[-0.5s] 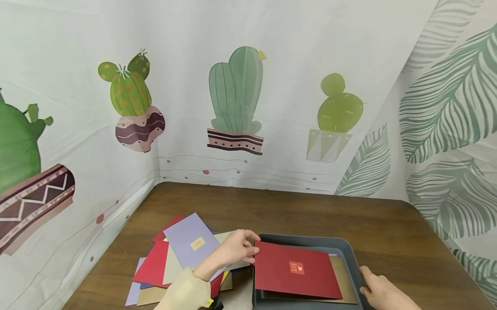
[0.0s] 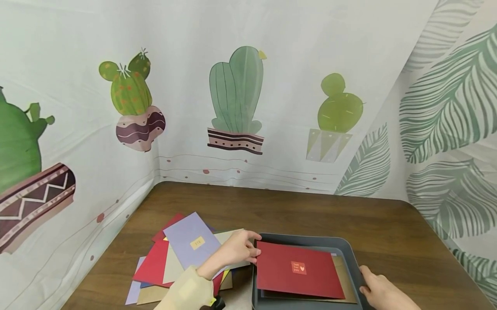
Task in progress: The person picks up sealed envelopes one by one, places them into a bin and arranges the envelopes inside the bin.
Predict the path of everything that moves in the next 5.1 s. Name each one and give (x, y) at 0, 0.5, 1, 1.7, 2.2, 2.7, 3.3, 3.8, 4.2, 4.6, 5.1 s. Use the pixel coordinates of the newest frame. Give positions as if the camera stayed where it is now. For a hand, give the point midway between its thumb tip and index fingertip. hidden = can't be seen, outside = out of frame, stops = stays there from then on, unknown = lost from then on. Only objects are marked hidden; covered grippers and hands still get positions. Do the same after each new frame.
dark red envelope with heart sticker: (299, 270) (305, 276) (310, 277) stops
lavender envelope with gold sticker: (196, 245) (196, 245) (196, 245) (196, 245) (196, 245) (200, 248) (199, 253) (195, 257) (195, 257) (195, 266) (195, 278)
left hand: (257, 245) (259, 245) (237, 238) (199, 227) (185, 226) (184, 228) (179, 232) (175, 235) (172, 240) (165, 245) (173, 249)

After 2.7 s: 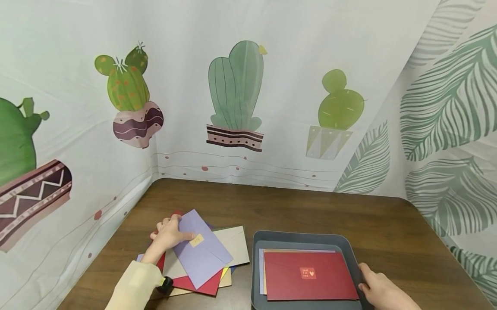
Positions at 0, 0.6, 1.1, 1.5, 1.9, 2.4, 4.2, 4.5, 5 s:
lavender envelope with gold sticker: (200, 247) (199, 252) (195, 257) (195, 256) (195, 266) (195, 278) (199, 255) (207, 254) (218, 255)
left hand: (183, 226) (177, 229) (173, 232) (171, 237) (164, 242) (172, 247) (161, 242) (168, 239) (179, 239)

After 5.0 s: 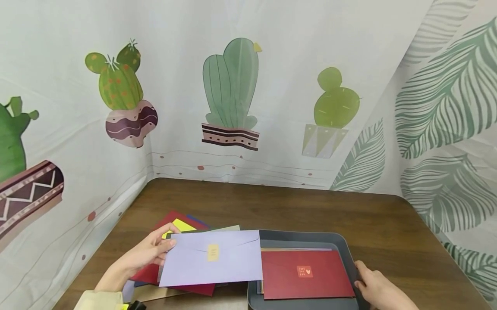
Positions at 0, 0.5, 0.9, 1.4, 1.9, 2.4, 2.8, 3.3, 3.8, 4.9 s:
lavender envelope with gold sticker: (212, 257) (231, 255) (244, 256) (260, 260) (272, 262) (283, 262) (293, 262) (298, 264) (300, 265) (300, 269)
left hand: (175, 240) (192, 237) (205, 238) (221, 238) (234, 240) (247, 238) (255, 242) (259, 245) (257, 244) (191, 235)

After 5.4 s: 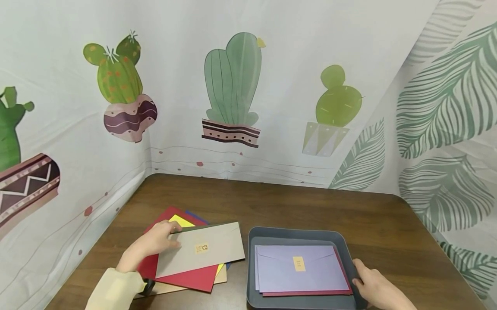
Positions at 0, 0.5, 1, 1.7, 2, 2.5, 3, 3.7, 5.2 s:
beige envelope with gold sticker: (201, 249) (201, 249) (199, 247) (196, 246) (197, 244) (200, 245) (194, 235) (194, 232) (222, 252)
left hand: (177, 238) (170, 245) (166, 244) (161, 242) (160, 236) (162, 230) (158, 222) (159, 222) (186, 236)

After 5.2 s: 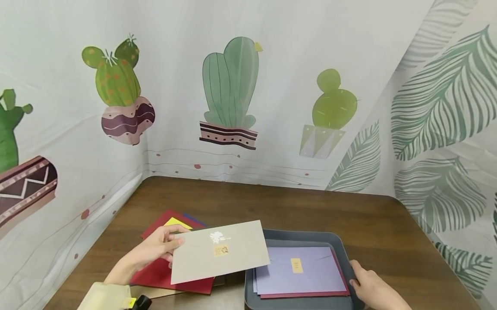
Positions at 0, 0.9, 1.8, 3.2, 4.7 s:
beige envelope with gold sticker: (221, 251) (233, 256) (250, 259) (281, 263) (299, 267)
left hand: (184, 238) (198, 239) (217, 238) (246, 241) (243, 239)

